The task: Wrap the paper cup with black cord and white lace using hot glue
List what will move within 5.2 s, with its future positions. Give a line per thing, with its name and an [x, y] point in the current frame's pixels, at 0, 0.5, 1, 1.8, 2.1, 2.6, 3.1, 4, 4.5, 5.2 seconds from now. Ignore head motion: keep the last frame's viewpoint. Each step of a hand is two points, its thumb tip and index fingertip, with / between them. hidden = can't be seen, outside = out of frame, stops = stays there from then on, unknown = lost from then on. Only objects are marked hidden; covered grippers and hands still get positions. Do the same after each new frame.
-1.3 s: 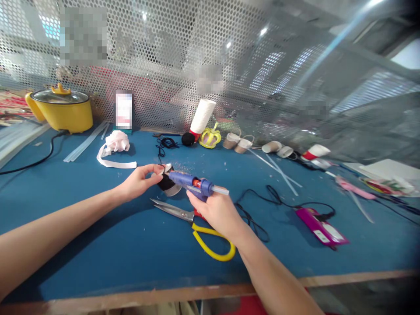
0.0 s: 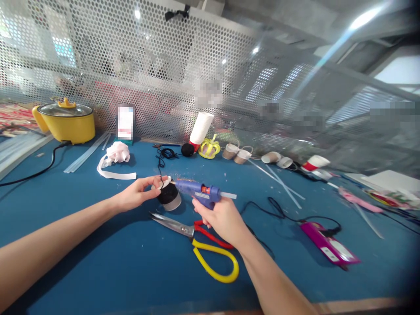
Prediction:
paper cup wrapped in black cord: [169, 194] [170, 196] [171, 196] [170, 196] [169, 196] [170, 196] [171, 195] [168, 199] [167, 198] [172, 208]
blue hot glue gun: [200, 192] [203, 192] [205, 190] [202, 195] [199, 198] [204, 188] [206, 187] [196, 180] stops
black cord: [159, 166] [159, 166] [159, 166] [159, 166] [159, 166] [159, 166] [159, 166] [159, 166] [169, 168] [175, 171]
left hand: [164, 190]/[159, 193] [164, 191]/[158, 194] [165, 192]/[160, 195] [164, 192]/[158, 195] [165, 192]/[159, 194] [164, 192]/[157, 195] [164, 193]/[157, 195] [166, 199]/[161, 203] [162, 191]/[158, 193] [165, 195]/[162, 200]
right hand: [195, 200]/[198, 213] [195, 200]/[199, 211] [196, 200]/[199, 209] [194, 205]/[197, 215] [192, 207]/[196, 218] [195, 198]/[201, 209] [195, 197]/[199, 207] [182, 172]/[186, 177] [178, 179]/[180, 183] [183, 185]/[183, 187]

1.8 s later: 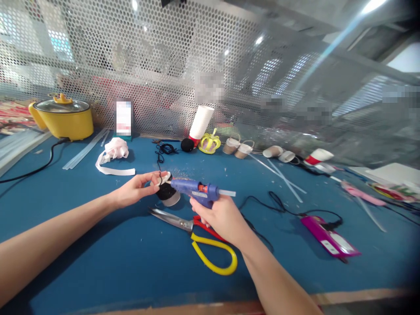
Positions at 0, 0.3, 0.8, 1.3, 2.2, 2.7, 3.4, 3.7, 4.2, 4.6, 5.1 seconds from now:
paper cup wrapped in black cord: [168, 191] [168, 191] [168, 191] [169, 190] [166, 194] [165, 193] [170, 202] [170, 206] [170, 203] [170, 202] [166, 202]
blue hot glue gun: [198, 189] [195, 192] [200, 182] [202, 181] [192, 175] stops
black cord: [159, 161] [159, 161] [159, 161] [159, 161] [159, 161] [166, 164] [173, 167] [174, 169] [173, 168] [172, 169] [168, 170]
left hand: [162, 187]/[156, 190] [162, 187]/[157, 189] [162, 187]/[155, 191] [162, 188]/[156, 191] [164, 194]/[159, 198] [160, 186]/[156, 188] [162, 190]/[160, 195] [161, 192]/[160, 196] [159, 189]/[157, 191] [160, 189]/[158, 190] [167, 198]/[160, 197]
right hand: [193, 199]/[195, 210] [190, 202]/[194, 212] [194, 193]/[199, 204] [194, 191]/[198, 201] [181, 167]/[185, 173] [176, 174]/[178, 178] [181, 180]/[181, 182] [181, 180]/[185, 187] [182, 183]/[188, 186] [180, 182]/[184, 184] [175, 185]/[179, 190]

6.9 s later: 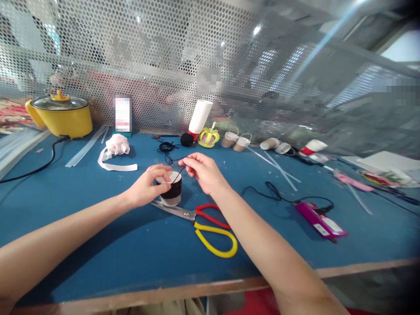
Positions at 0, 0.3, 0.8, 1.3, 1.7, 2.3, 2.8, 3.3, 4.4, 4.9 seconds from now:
blue hot glue gun: [196, 167] [196, 167] [196, 167] [196, 167] [196, 167] [196, 167] [204, 156] [209, 181] [199, 185] [198, 186]
black cord: [178, 166] [174, 152] [160, 155] [185, 161] [157, 154] [136, 166] stops
left hand: [170, 185]/[167, 186] [169, 187]/[167, 188] [169, 185]/[166, 184] [169, 183]/[165, 184] [173, 192]/[168, 192] [167, 187]/[164, 187] [168, 184]/[163, 184] stops
right hand: [182, 159]/[185, 161] [173, 131]/[173, 127] [148, 136]/[151, 138] [190, 144]/[193, 145] [134, 124]/[134, 125] [191, 154]/[193, 155] [203, 170]/[204, 162] [197, 191]/[198, 200] [194, 195]/[195, 200] [194, 195]/[197, 202]

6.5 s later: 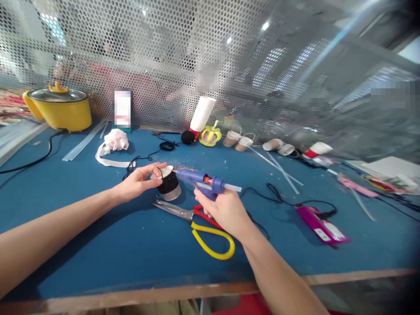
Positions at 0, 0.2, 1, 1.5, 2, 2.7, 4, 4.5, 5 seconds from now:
paper cup wrapped in black cord: [169, 183] [169, 183] [169, 184] [169, 183] [169, 183] [171, 189] [171, 194] [173, 197] [171, 202]
blue hot glue gun: [203, 181] [204, 180] [200, 185] [206, 174] [205, 159] hidden [204, 167] stops
black cord: [133, 162] [133, 162] [133, 162] [133, 162] [133, 162] [146, 166] [174, 167] [173, 168] [170, 169]
left hand: [164, 181]/[159, 181] [164, 180]/[159, 181] [165, 180]/[159, 180] [165, 180]/[158, 181] [165, 185]/[161, 184] [168, 191]/[164, 193] [167, 183]/[162, 183] [165, 187]/[163, 187] [164, 189]/[164, 189]
right hand: [197, 190]/[198, 200] [196, 191]/[199, 202] [194, 196]/[195, 205] [197, 185]/[198, 195] [201, 160]/[206, 171] [162, 171]/[167, 182] [193, 173]/[192, 168] [190, 175]/[187, 171] [190, 181]/[183, 187]

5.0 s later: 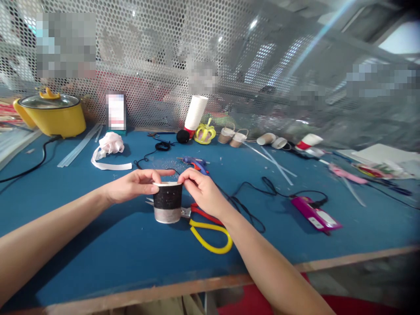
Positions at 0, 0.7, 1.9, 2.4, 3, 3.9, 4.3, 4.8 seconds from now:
paper cup wrapped in black cord: [167, 201] [167, 195] [164, 190] [165, 190] [164, 189] [164, 186] stops
black cord: [164, 169] [141, 161] [141, 161] [141, 161] [141, 161] [158, 148] [130, 157] [177, 156]
left hand: [159, 189]/[160, 189] [170, 191]/[168, 187] [167, 186]/[165, 185] [167, 185]/[165, 187] [166, 186]/[163, 187] [165, 185]/[163, 190] [164, 184]/[160, 186] [165, 182]/[159, 185]
right hand: [185, 180]/[179, 185] [181, 177]/[176, 184] [179, 178]/[172, 182] [179, 178]/[172, 182] [179, 176]/[170, 172] [145, 110]/[140, 106] [124, 140]/[120, 140] [183, 143]/[183, 147]

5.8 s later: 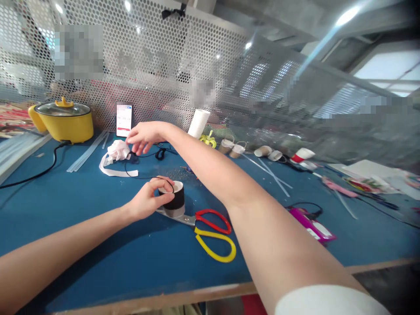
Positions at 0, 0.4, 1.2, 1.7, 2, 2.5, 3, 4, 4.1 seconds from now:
blue hot glue gun: [203, 176] [203, 176] [212, 169] [205, 190] [201, 192] [200, 193] [204, 189] stops
black cord: [131, 162] [157, 166] stops
left hand: [174, 195]/[170, 196] [175, 193]/[169, 193] [172, 188]/[166, 189] [173, 185]/[165, 188] [173, 185]/[165, 188] [173, 186]/[165, 188] [173, 187]/[165, 188] stops
right hand: [127, 139]/[127, 143] [191, 147]/[187, 148] [203, 179]/[204, 181] [199, 199]/[202, 209] [196, 201]/[196, 205] [197, 201]/[196, 202] [198, 198]/[201, 208] [201, 197]/[205, 207] [200, 198]/[205, 208]

